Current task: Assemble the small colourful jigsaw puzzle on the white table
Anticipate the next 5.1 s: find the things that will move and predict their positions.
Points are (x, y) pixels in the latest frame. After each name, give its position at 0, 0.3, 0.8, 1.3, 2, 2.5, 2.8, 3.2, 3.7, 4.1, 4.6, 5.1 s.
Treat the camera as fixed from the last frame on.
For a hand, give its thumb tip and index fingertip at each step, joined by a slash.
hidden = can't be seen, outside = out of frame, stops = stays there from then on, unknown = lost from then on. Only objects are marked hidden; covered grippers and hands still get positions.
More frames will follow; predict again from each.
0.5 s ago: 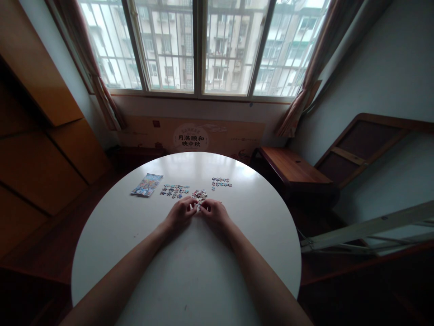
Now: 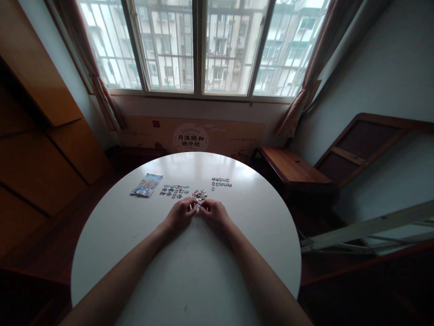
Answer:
small colourful jigsaw piece: (198, 206) (198, 206) (198, 206) (198, 206) (198, 206) (199, 206) (199, 206) (198, 203) (191, 197) (186, 198) hidden hidden
left hand: (196, 207)/(199, 206) (196, 207)/(199, 206) (196, 208)/(198, 206) (196, 208)/(198, 205) (196, 208)/(198, 206) (197, 209)/(197, 208) (197, 210)/(197, 208) (197, 206)/(199, 207) (193, 199)/(193, 196) (187, 200)/(188, 199) (188, 201)/(187, 204) (193, 207)/(188, 203)

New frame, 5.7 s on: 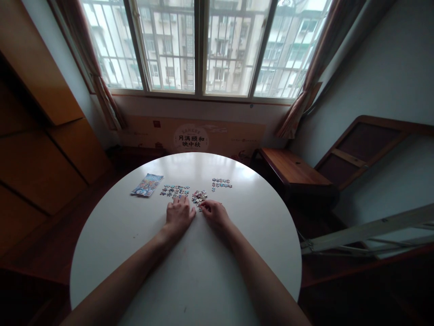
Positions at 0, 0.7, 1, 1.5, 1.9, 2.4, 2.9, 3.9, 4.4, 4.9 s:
left hand: (193, 208)/(189, 201) (194, 208)/(189, 202) (193, 208)/(189, 202) (193, 207)/(188, 200) (193, 207)/(189, 199) (193, 206)/(191, 195) (197, 209)/(194, 214) stops
right hand: (202, 208)/(199, 207) (202, 208)/(199, 207) (202, 208)/(199, 207) (202, 208)/(199, 207) (202, 208)/(199, 207) (202, 208)/(199, 207) (208, 199)/(205, 199) (201, 208)/(201, 202) (202, 208)/(203, 205) (203, 207)/(205, 207)

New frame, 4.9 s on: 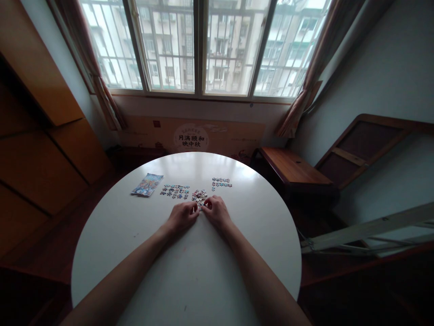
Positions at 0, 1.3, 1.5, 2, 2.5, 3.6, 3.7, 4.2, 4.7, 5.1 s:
left hand: (198, 210)/(196, 213) (197, 205)/(199, 205) stops

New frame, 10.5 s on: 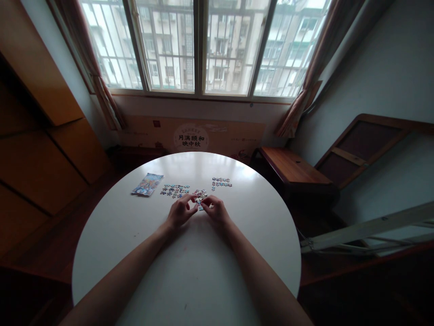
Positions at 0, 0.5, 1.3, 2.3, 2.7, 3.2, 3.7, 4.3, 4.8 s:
left hand: (197, 206)/(198, 198) (197, 207)/(200, 202) (197, 208)/(197, 205) (199, 211)/(198, 206) (201, 211)/(198, 208) stops

